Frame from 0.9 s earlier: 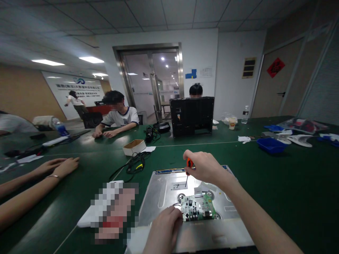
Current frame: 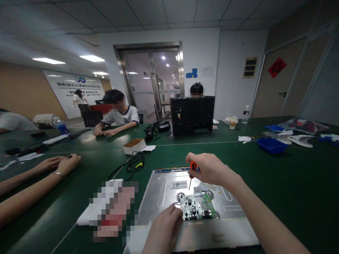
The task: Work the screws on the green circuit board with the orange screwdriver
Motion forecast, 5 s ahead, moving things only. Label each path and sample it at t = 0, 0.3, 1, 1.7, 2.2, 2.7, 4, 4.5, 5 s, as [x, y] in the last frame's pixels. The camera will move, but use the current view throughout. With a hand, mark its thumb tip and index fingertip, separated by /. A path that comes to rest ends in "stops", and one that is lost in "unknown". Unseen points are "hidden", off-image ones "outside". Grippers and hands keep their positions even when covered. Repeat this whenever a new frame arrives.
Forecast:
orange screwdriver: [193, 171] [191, 173] [191, 174] [191, 175] [186, 188] [182, 194] stops
left hand: [176, 219]/[182, 224] [177, 220]/[184, 225] [177, 217]/[184, 222] [178, 220]/[185, 224] [177, 220]/[182, 219] [176, 221]/[182, 217] [175, 221]/[181, 216] [176, 222]/[182, 215] [176, 220]/[181, 218]
right hand: [191, 173]/[189, 164] [189, 176]/[187, 168] [189, 176]/[186, 168] [190, 177]/[187, 170] [186, 192]/[178, 182] [181, 198]/[175, 190] [180, 201]/[178, 193] [182, 199]/[174, 191] [185, 199]/[176, 191]

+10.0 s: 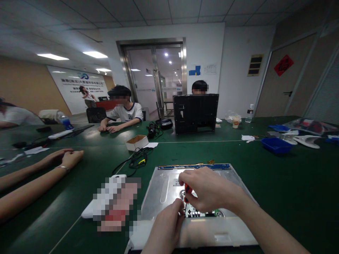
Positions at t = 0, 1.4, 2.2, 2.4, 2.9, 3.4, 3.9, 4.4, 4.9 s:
right hand: [188, 198]/[183, 190] [184, 195]/[179, 190] [183, 196]/[186, 189] [188, 196]/[180, 186] [186, 196]/[182, 188] stops

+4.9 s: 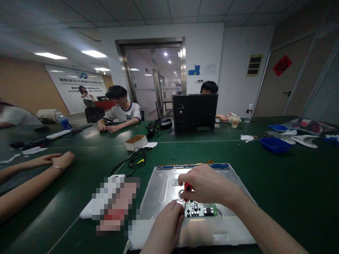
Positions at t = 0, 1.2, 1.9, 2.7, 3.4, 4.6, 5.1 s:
right hand: [183, 196]/[184, 191] [183, 196]/[175, 186] [180, 199]/[183, 195] [177, 197]/[178, 187] [178, 195]/[185, 187] [177, 194]/[185, 185] [180, 194]/[181, 186]

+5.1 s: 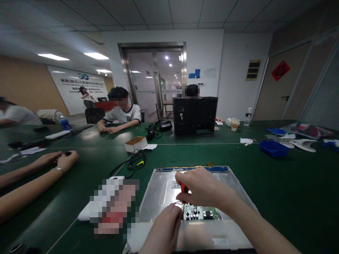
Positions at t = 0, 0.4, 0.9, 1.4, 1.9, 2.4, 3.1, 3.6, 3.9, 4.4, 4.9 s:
right hand: [180, 197]/[181, 188] [174, 203]/[186, 193] [183, 197]/[178, 191] [173, 206]/[183, 196] [185, 201]/[175, 191] [183, 197]/[175, 188] [184, 202]/[179, 192] [185, 202]/[176, 193] [176, 200]/[183, 198] [179, 206]/[176, 190] [186, 196]/[178, 189]

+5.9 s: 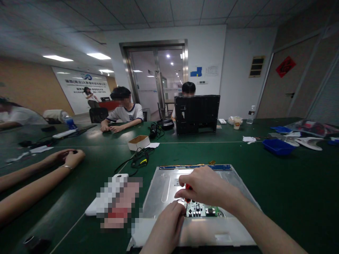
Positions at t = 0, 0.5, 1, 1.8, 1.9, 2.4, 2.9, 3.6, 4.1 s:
right hand: [175, 196]/[185, 191] [179, 203]/[179, 190] [186, 196]/[178, 189] [184, 198]/[181, 186] [180, 200]/[181, 187] [186, 200]/[179, 189] [186, 194]/[179, 187] [188, 199]/[179, 190] [187, 194]/[179, 188]

